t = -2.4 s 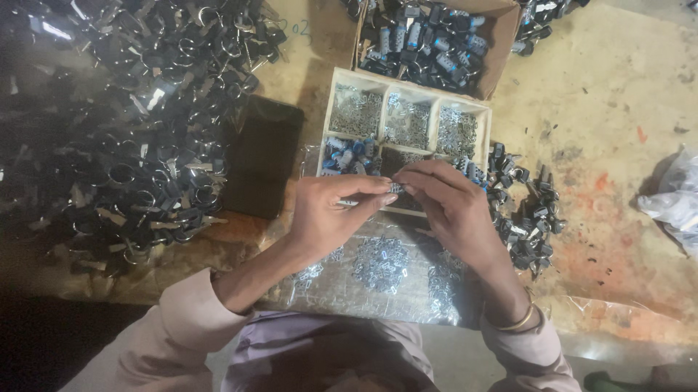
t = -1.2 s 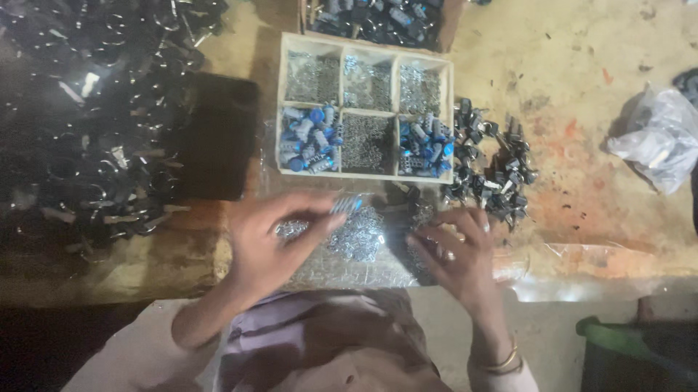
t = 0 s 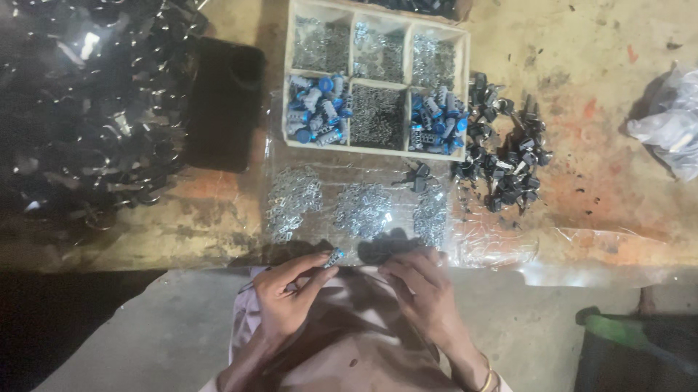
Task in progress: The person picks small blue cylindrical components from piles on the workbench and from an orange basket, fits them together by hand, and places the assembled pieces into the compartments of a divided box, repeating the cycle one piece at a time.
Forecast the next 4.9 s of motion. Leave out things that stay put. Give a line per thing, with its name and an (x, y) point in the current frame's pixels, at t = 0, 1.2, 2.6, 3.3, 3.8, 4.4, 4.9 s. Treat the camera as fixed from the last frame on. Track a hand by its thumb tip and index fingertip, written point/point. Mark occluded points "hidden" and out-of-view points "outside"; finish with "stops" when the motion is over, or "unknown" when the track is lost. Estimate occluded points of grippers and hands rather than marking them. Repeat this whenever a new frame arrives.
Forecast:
blue-capped lock cylinder: (334, 258) (307, 247) (347, 261) (335, 261) (336, 255) (341, 257) (323, 251)
left hand: (329, 273)/(323, 256) (304, 264)/(297, 248) (343, 276)/(339, 262) (329, 276)/(324, 260) (331, 271)/(326, 256) (332, 272)/(331, 256) (314, 266)/(310, 251)
right hand: (387, 278)/(384, 269) (325, 259)/(329, 220) (361, 272)/(368, 262) (389, 278)/(410, 243) (387, 273)/(385, 265) (352, 269)/(352, 253) (358, 260)/(353, 246)

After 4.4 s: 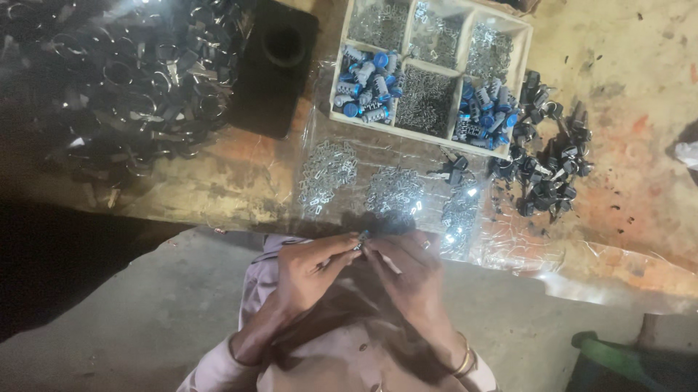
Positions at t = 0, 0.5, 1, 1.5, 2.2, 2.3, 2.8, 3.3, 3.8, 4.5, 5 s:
blue-capped lock cylinder: (361, 242) (342, 233) (353, 237) (360, 240) (370, 249) (368, 255) (346, 237) (349, 234) (352, 234) (347, 232) (319, 227)
left hand: (350, 255)/(351, 239) (332, 247)/(330, 231) (346, 250)/(345, 233) (345, 254)/(346, 238) (356, 262)/(357, 249) (357, 264)/(358, 250) (337, 253)/(334, 234) (342, 249)/(339, 230) (340, 249)/(340, 231) (338, 249)/(336, 232) (313, 244)/(306, 227)
right hand: (370, 255)/(373, 239) (378, 247)/(375, 232) (373, 246)/(372, 236) (368, 258)/(379, 244) (376, 263)/(388, 258) (375, 262)/(388, 251) (379, 260)/(385, 234) (371, 251)/(369, 241) (361, 250)/(371, 240) (356, 249)/(352, 237) (343, 246)/(341, 218)

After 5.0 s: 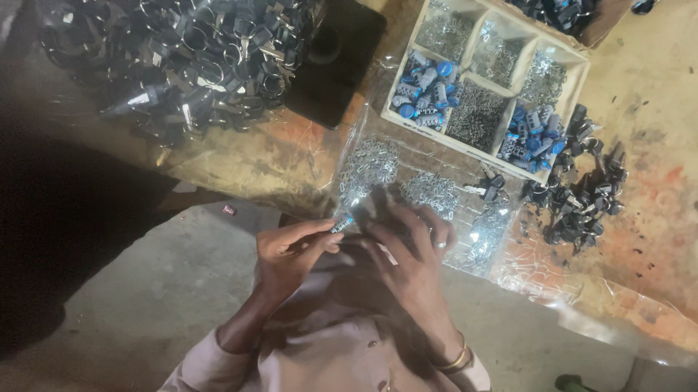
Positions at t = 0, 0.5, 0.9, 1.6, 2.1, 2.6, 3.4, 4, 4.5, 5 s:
blue-capped lock cylinder: (342, 223) (355, 231) (379, 237) (390, 253) (384, 251) (378, 264) (385, 248) (385, 294) hidden hidden
black-headed key set: (490, 187) (490, 187) (490, 187) (490, 187) (490, 187) (490, 187) (422, 256) (411, 296) hidden hidden
left hand: (334, 239)/(330, 221) (347, 246)/(346, 227) (367, 249)/(369, 232) (373, 265)/(382, 252) (379, 261)/(389, 241) (374, 264)/(347, 259) (377, 247)/(347, 245) (372, 285)/(345, 269) (377, 318)/(378, 297) (399, 263)/(402, 250)
right hand: (364, 245)/(368, 218) (393, 245)/(399, 240) (399, 249)/(400, 243) (386, 264)/(397, 248) (393, 267)/(399, 236) (389, 277)/(389, 256) (426, 261)/(429, 250) (416, 307)/(409, 303) (602, 215)/(624, 209) (574, 221)/(585, 219)

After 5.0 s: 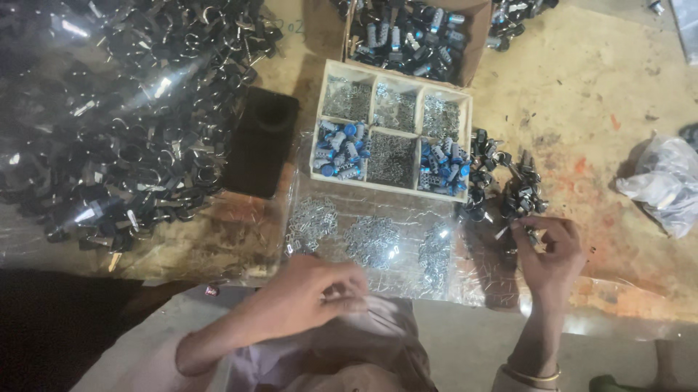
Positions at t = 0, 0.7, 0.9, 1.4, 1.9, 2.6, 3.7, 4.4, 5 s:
black-headed key set: (517, 228) (442, 224) (430, 220) (417, 215) stops
blue-capped lock cylinder: hidden hidden (414, 167) (359, 167) (380, 157) (380, 163) (380, 172) (379, 180) (383, 168)
left hand: (363, 308)/(363, 293) (421, 174)/(421, 171) (417, 166)/(419, 166) (368, 156)/(369, 150) (378, 168)/(381, 153) (372, 177)/(376, 155) (376, 183)/(374, 166) (375, 188)/(374, 172) (375, 180)/(374, 163)
right hand: (517, 226)/(526, 222) (438, 225)/(447, 233) (428, 225)/(441, 226) (423, 209)/(426, 199) (399, 166)/(401, 160) (399, 166)/(396, 154) (393, 173)/(388, 162) (390, 180)/(383, 174) (402, 171)/(399, 158)

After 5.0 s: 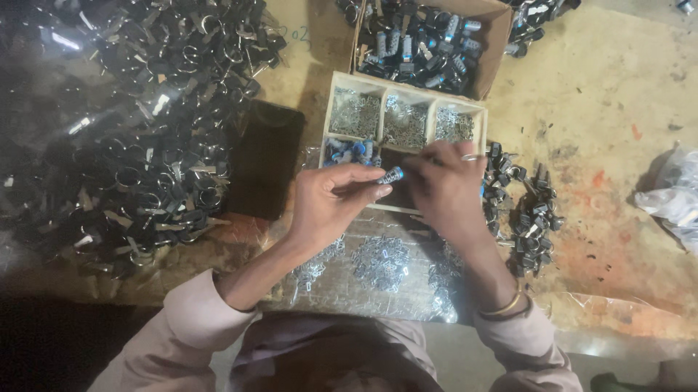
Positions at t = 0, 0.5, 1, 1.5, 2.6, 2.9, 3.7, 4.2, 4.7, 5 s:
blue-capped lock cylinder: (390, 176) (393, 180) (387, 187) (396, 186) (391, 187) (391, 188) stops
left hand: (382, 189)/(381, 172) (383, 193)/(384, 175) (384, 196)/(383, 178) (387, 198)/(387, 179) (384, 196)/(384, 183) stops
right hand: (410, 178)/(406, 165) (411, 177)/(410, 171) (400, 187)/(393, 183) (411, 180)/(411, 169) (402, 188)/(395, 179) (402, 188)/(394, 180) (404, 191)/(398, 182) stops

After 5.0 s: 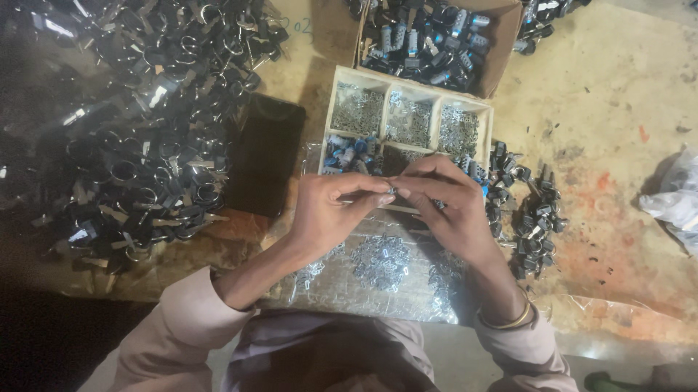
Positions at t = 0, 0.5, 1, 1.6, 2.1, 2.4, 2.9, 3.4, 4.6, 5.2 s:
blue-capped lock cylinder: (393, 191) (394, 189) (395, 183) (396, 185) (396, 184) (395, 184) (392, 189) (394, 187) (365, 242) (346, 308)
left hand: (385, 197)/(387, 185) (381, 197)/(384, 186) (380, 192)/(383, 180) (380, 192)/(383, 182) (379, 193)/(383, 181) (381, 193)/(383, 181) (382, 197)/(385, 183) (380, 195)/(384, 184) (350, 252)/(347, 237) (338, 319)/(337, 301)
right hand: (405, 193)/(396, 179) (412, 187)/(404, 182) (418, 176)/(412, 164) (415, 174)/(419, 168) (418, 173)/(420, 156) (415, 179)/(433, 147) (411, 190)/(418, 168) (410, 190)/(411, 168) (425, 259)/(434, 249) (396, 329)/(398, 318)

